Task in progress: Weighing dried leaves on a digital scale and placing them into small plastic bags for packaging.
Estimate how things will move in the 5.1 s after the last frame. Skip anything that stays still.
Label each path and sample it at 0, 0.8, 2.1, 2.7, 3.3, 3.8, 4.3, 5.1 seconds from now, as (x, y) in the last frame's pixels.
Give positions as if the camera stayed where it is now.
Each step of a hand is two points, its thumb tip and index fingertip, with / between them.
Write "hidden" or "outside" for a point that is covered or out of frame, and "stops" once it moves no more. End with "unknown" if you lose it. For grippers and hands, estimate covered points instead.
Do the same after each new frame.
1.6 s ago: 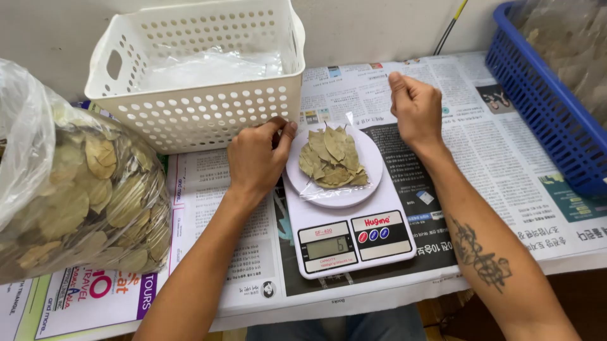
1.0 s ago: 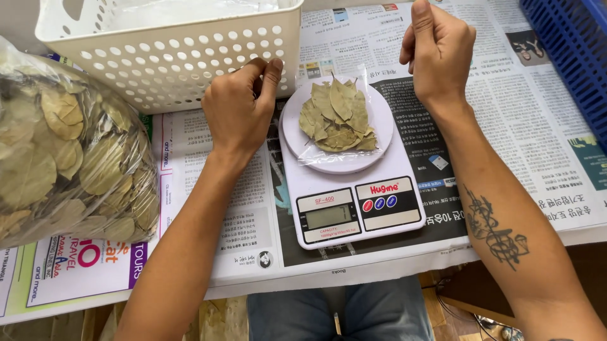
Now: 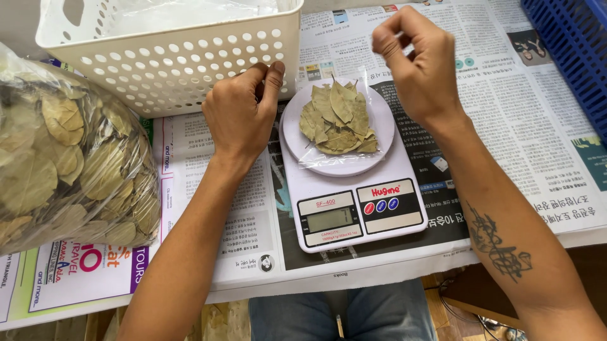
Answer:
small clear plastic bag of bay leaves: (338, 121) (339, 126) (308, 85) (280, 75) (279, 43) (262, 73) (294, 95) (270, 58)
small pinch of dried bay leaves: hidden hidden (341, 22) outside outside hidden hidden hidden
small pinch of dried bay leaves: hidden hidden hidden hidden hidden hidden (300, 68) outside
left hand: (281, 65)/(269, 97) (317, 87)/(302, 50) (324, 121)/(315, 86) (292, 115)/(289, 90) (273, 105)/(268, 93) (285, 110)/(291, 78) (311, 118)/(305, 86) (278, 91)/(275, 66)
right hand: (376, 28)/(377, 47) (368, 56)/(368, 74) (326, 47)/(327, 45) outside outside outside (306, 46)/(299, 43) outside

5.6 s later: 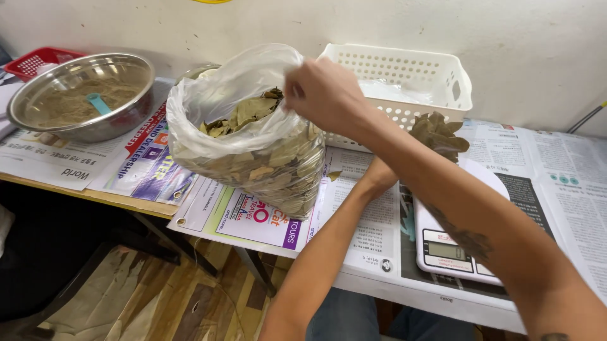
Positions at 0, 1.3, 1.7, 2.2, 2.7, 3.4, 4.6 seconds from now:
small clear plastic bag of bay leaves: (436, 138) (426, 120) (444, 147) (476, 170) (475, 172) (465, 191) (465, 191)
left hand: (430, 158)/(427, 147) (418, 146)/(414, 134) (447, 165)/(443, 145) (481, 173)/(479, 147) (474, 150)/(458, 165) (441, 154)/(420, 168) (430, 148)/(428, 150)
right hand: (288, 97)/(288, 104) (295, 83)/(308, 79) (472, 138)/(477, 124) (490, 158)/(477, 153) (508, 141)/(517, 137) (480, 159)/(485, 149) (522, 132)/(515, 154)

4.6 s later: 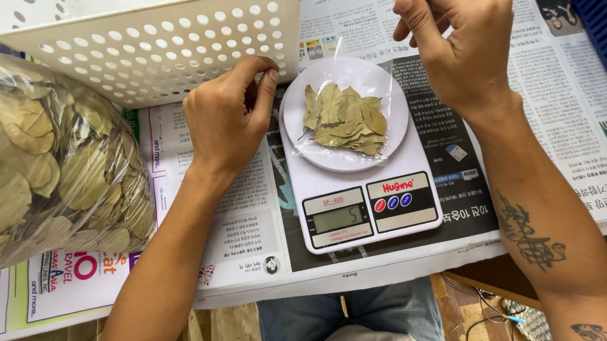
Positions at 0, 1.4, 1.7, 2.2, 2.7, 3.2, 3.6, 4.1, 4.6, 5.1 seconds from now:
small clear plastic bag of bay leaves: (344, 117) (344, 117) (349, 128) (361, 138) outside outside outside outside hidden hidden
left hand: (270, 71)/(271, 74) (314, 93)/(291, 85) (330, 94)/(322, 89) (377, 95)/(335, 30) unknown
right hand: outside/(399, 33) (448, 41)/(442, 48) (470, 106)/(467, 99) (449, 123)/(457, 86) outside outside outside outside outside outside

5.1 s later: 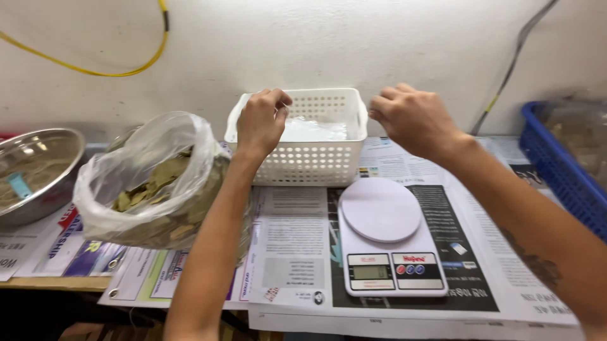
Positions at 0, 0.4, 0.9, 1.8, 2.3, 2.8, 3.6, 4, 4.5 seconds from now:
small clear plastic bag: hidden hidden (320, 123) (364, 165) (351, 171) (343, 174) (354, 175) (352, 179) (357, 182)
left hand: (284, 111)/(289, 105) (269, 127)/(271, 119) (270, 99)/(266, 80) (349, 152)/(353, 158) (356, 173)/(345, 176) (357, 173)/(334, 180) (351, 181)/(344, 158) (346, 181)/(349, 171) (348, 192)/(351, 165)
right hand: (370, 112)/(374, 115) (300, 138)/(300, 115) (315, 105)/(315, 104) (380, 145)/(382, 135) (359, 172)/(360, 154) (359, 173)/(357, 166) (376, 161)/(375, 166) (352, 186)/(355, 180) (353, 199)/(352, 189)

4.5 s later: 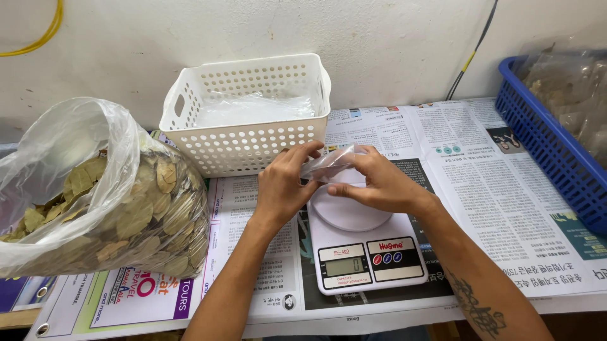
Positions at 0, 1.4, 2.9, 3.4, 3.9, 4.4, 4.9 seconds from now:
small clear plastic bag: (329, 166) (300, 164) (212, 260) stops
left hand: (320, 177)/(321, 146) (318, 201)/(311, 140) (208, 300)/(220, 237) (201, 304)/(219, 237) (196, 305)/(219, 238) (203, 301)/(220, 238) (204, 304)/(222, 239)
right hand: (326, 188)/(323, 175) (349, 170)/(332, 160) (110, 184)/(107, 186) (100, 202)/(65, 193) (74, 221)/(47, 179) (75, 207)/(75, 191) (73, 211)/(48, 186)

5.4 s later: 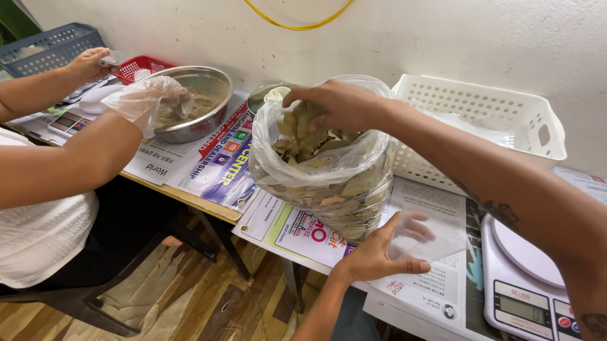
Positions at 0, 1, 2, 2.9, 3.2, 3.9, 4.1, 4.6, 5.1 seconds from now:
small clear plastic bag: (426, 238) (389, 211) (514, 198) (500, 215) (497, 216) (500, 214) (503, 214) (501, 216) (517, 207)
handful of dried bay leaves: (303, 121) (350, 80) outside (569, 179) (564, 182) (570, 192) (582, 191) (543, 207) (524, 199)
left hand: (427, 268)/(428, 222) (396, 221)/(405, 195) (508, 188)/(546, 193) (502, 209)/(525, 211) (498, 209)/(520, 210) (496, 208)/(523, 210) (498, 207)/(525, 209) (494, 213)/(515, 212) (496, 206)/(521, 210)
right hand: (316, 125)/(286, 107) (349, 87)/(349, 71) outside (559, 198)/outside (564, 195)/(587, 161) (571, 200)/(592, 179) (585, 194)/outside (554, 210)/(559, 177) (564, 201)/(562, 168)

